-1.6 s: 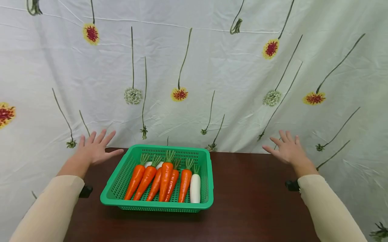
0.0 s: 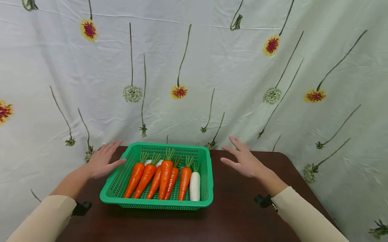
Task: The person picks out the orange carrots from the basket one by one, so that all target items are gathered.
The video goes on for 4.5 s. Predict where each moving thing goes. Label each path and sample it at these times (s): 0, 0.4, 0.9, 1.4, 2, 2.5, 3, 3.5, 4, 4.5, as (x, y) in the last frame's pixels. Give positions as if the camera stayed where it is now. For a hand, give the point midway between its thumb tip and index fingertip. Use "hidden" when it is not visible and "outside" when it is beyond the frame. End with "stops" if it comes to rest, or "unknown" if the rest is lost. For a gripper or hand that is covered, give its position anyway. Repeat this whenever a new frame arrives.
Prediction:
left hand: (118, 149) (115, 151) (115, 159) (110, 161) (112, 162) stops
right hand: (215, 153) (203, 159) (187, 165) (180, 164) (176, 161) (174, 164) (174, 169) (174, 168) (174, 171) (174, 172)

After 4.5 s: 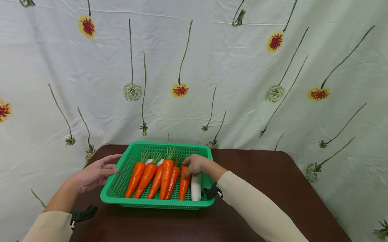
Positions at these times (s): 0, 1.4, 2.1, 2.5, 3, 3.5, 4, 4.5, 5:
orange carrot: (184, 182) (182, 180) (183, 175) (186, 168) (195, 165) (211, 163) (228, 167) (235, 174) (235, 180)
right hand: (175, 171) (171, 170) (172, 162) (177, 153) (189, 150) (205, 147) (221, 152) (227, 160) (226, 165)

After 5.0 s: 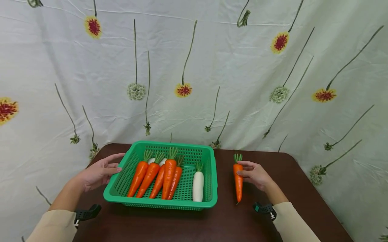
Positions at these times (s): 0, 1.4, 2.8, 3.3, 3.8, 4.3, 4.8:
right hand: (229, 166) (226, 169) (216, 158) (211, 157) (209, 154) (204, 147) (194, 148)

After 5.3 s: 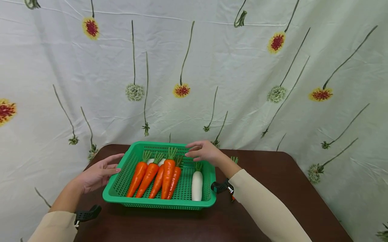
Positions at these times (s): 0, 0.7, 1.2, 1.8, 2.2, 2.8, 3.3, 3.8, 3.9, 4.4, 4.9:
orange carrot: (167, 176) (167, 176) (167, 176) (167, 176) (169, 175) (175, 169) (186, 163) (198, 161) (199, 161) (215, 161) (235, 166)
right hand: (179, 151) (164, 160) (160, 164) (158, 166) (160, 164) (168, 155) (178, 149) (190, 147) (192, 147) (208, 147) (227, 150)

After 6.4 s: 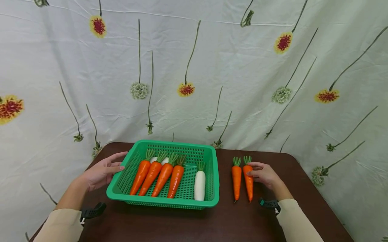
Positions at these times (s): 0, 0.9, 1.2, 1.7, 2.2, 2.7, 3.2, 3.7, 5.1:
right hand: (239, 168) (240, 170) (240, 170) (240, 167) (236, 159) (221, 158) (206, 160) (190, 161) (170, 167)

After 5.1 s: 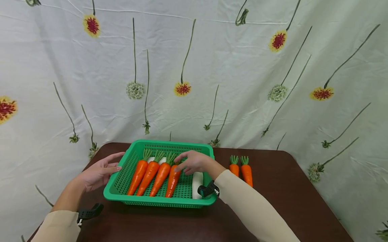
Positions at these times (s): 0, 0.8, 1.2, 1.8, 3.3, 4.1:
orange carrot: (173, 179) (173, 179) (173, 179) (173, 179) (182, 173) (195, 169)
right hand: (167, 167) (165, 170) (165, 171) (165, 170) (172, 159) (185, 153)

